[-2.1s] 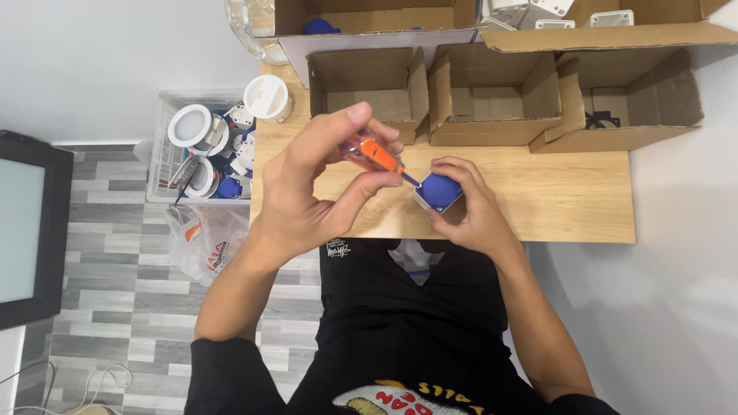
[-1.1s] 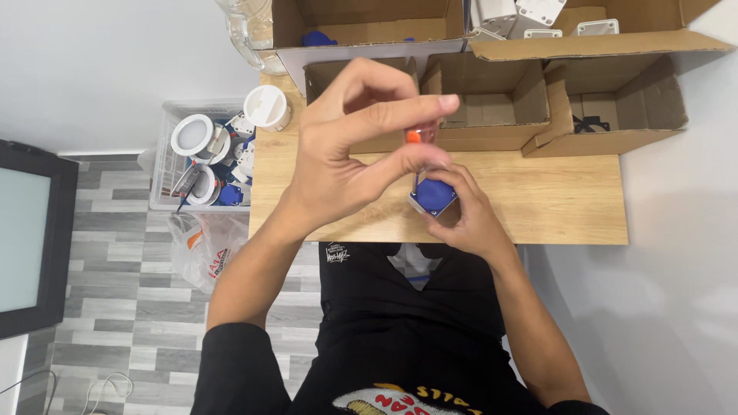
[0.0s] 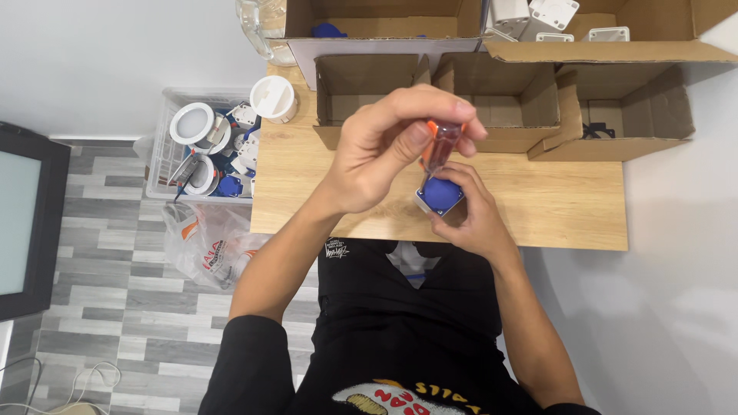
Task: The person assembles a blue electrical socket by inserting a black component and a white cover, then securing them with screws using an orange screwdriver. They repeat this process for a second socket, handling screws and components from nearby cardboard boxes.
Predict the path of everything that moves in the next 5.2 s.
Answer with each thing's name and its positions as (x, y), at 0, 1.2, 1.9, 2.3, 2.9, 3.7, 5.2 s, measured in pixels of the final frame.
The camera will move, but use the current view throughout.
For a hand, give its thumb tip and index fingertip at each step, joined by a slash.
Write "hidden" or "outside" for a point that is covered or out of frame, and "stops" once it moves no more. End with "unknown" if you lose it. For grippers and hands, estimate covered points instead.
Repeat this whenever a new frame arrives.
left hand: (424, 130)/(462, 113) (438, 138)/(487, 135) (440, 120)/(463, 90) (481, 134)/(482, 93) (488, 157)/(487, 86) (480, 169)/(475, 96) (457, 167)/(423, 101)

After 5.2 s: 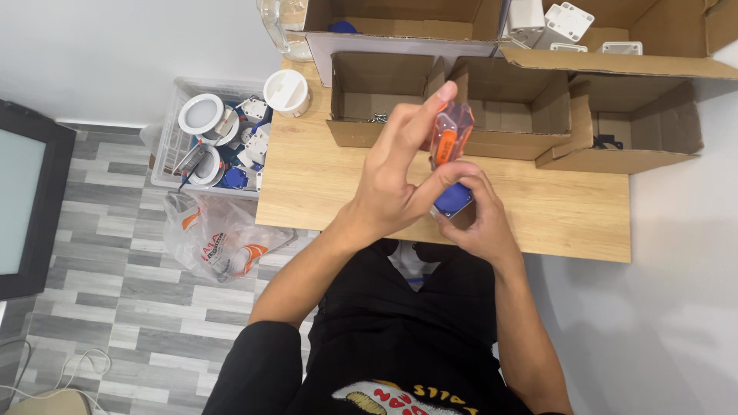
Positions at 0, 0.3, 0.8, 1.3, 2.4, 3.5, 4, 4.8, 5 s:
orange-handled screwdriver: (447, 144) (460, 138) (464, 132) (460, 130) (456, 125) (403, 141) (383, 170) (369, 179) (359, 180)
assembled blue and white socket: (453, 201) (450, 198) (454, 199) (452, 197) (451, 198) (452, 199) (461, 202) (458, 233) (456, 237)
left hand: (472, 165)/(443, 97) (447, 150)/(471, 91) (477, 167)/(449, 112) (455, 152)/(467, 113) (437, 114)/(482, 112) (399, 128)/(438, 156) (406, 182)/(409, 167) (424, 200)/(435, 185) (410, 193)/(431, 177)
right hand: (437, 214)/(451, 180) (437, 215)/(445, 175) (431, 214)/(447, 173) (432, 216)/(446, 173) (435, 215)/(446, 176) (436, 217)/(446, 179) (442, 218)/(469, 174) (451, 255)/(478, 214) (449, 260)/(473, 230)

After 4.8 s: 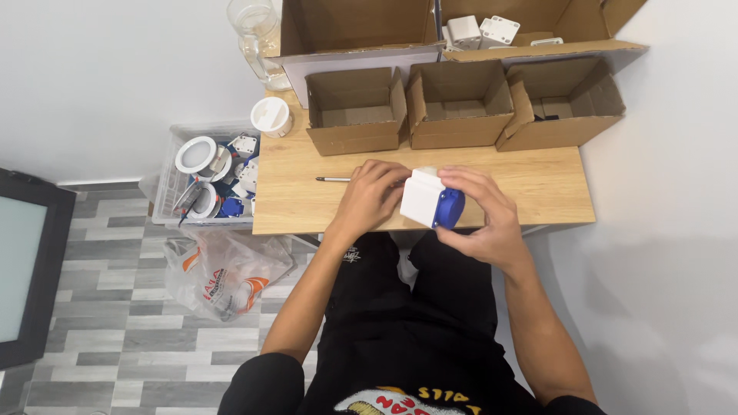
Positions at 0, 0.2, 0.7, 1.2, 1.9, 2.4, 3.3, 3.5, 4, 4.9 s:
orange-handled screwdriver: (353, 180) (382, 173) stops
assembled blue and white socket: (431, 202) (429, 205) (413, 210) (413, 215) (407, 199) (401, 186) (373, 178) (345, 187) (190, 159) hidden
left hand: (404, 191)/(411, 175) (386, 176)/(404, 163) (409, 235)/(401, 184) (406, 249)/(390, 170) (408, 242)/(388, 175) (402, 210)/(387, 163) (389, 192)/(379, 153) (368, 194)/(349, 161) (205, 152)/(179, 145) (159, 109)/(154, 104)
right hand: (430, 225)/(443, 180) (428, 228)/(441, 192) (422, 263)/(432, 169) (411, 249)/(421, 187) (409, 232)/(423, 156) (401, 227)/(408, 159) (372, 206)/(389, 143) (372, 221)/(379, 158) (362, 221)/(353, 208) (360, 219)/(349, 208)

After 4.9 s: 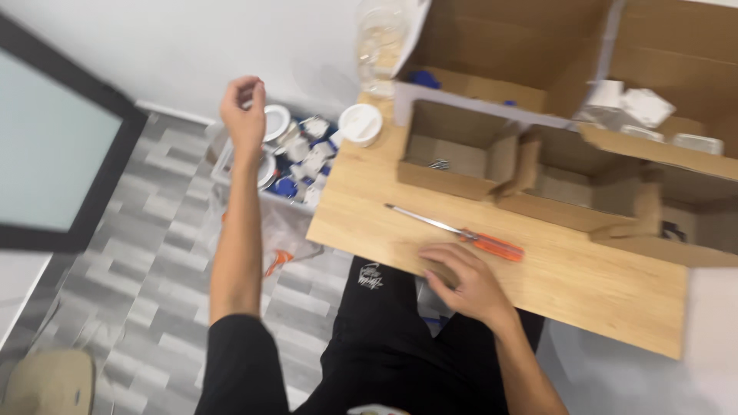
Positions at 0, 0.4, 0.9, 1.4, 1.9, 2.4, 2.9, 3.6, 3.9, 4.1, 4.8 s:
blue socket with black core: (510, 103) (510, 103) (510, 103) (524, 102) (587, 75) (462, 235) (481, 252) (473, 258) (478, 257) (481, 259) (488, 256)
thin black gasket: hidden hidden hidden hidden hidden hidden hidden hidden hidden (680, 217) (557, 259)
left hand: (258, 85)/(256, 79) (547, 73)/(553, 41) (501, 120)/(482, 78) (512, 121)/(520, 96) (606, 106)/(594, 44) (476, 265)/(444, 223) (490, 266)/(489, 237) (494, 283)/(472, 246) (495, 294)/(476, 244) (490, 292)/(479, 247) (493, 287)/(479, 244)
right hand: (426, 271)/(419, 256) (435, 278)/(430, 265) (441, 279)/(435, 266) (441, 275)/(435, 262) (456, 254)/(462, 246) (473, 223)/(472, 222) (675, 216)/(683, 199) (686, 224)/(668, 217) (684, 221)/(670, 213) (695, 211)/(697, 202) (577, 255)/(581, 254)

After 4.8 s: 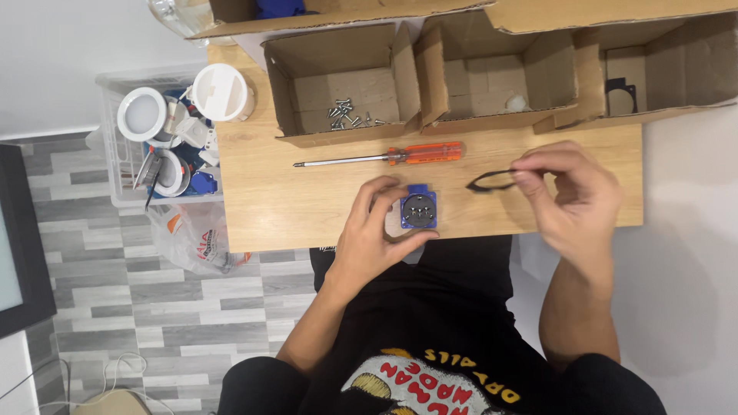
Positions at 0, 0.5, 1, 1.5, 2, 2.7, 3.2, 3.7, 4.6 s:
thin black gasket: (496, 181) (432, 208) (421, 203) (420, 203) (420, 202) (422, 206) (423, 208) (430, 211) (431, 213)
left hand: (437, 236)/(407, 193) (415, 221)/(422, 213) (409, 219)/(413, 213) (410, 217)/(414, 212) (413, 218)/(413, 210) (406, 224)/(411, 224) (405, 226)/(410, 228) (428, 227)/(420, 204) (416, 211)/(415, 204)
right hand: (516, 170)/(520, 167) (439, 219)/(439, 220) (441, 212)/(436, 215) (439, 212)/(432, 213) (436, 210)/(431, 210) (438, 215)/(434, 220) (444, 219)/(435, 221) (448, 200)/(439, 192) (446, 207)/(447, 201)

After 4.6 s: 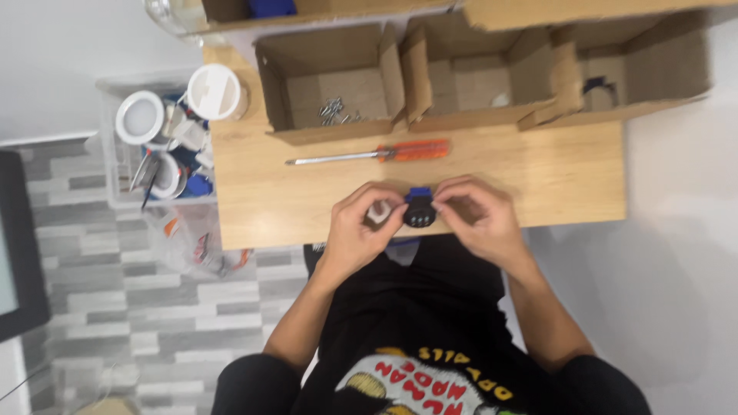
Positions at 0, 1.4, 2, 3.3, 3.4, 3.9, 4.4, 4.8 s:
blue socket with black core: (420, 209) (397, 194) (398, 193) (412, 205) stops
thin black gasket: (420, 210) (400, 196) (401, 194) hidden hidden hidden hidden hidden
white socket cover box: hidden outside outside (417, 207) stops
left hand: (405, 208)/(404, 201) (402, 222)/(400, 164) (395, 215)/(398, 161) (424, 227)/(420, 182) (424, 228)/(422, 182) (423, 229)/(423, 184) (426, 229)/(421, 187) (425, 222)/(420, 186)
right hand: (434, 204)/(435, 198) outside outside (421, 223)/(417, 177) (421, 222)/(417, 178) (421, 221)/(418, 179) (424, 221)/(418, 176) (451, 107)/(446, 93)

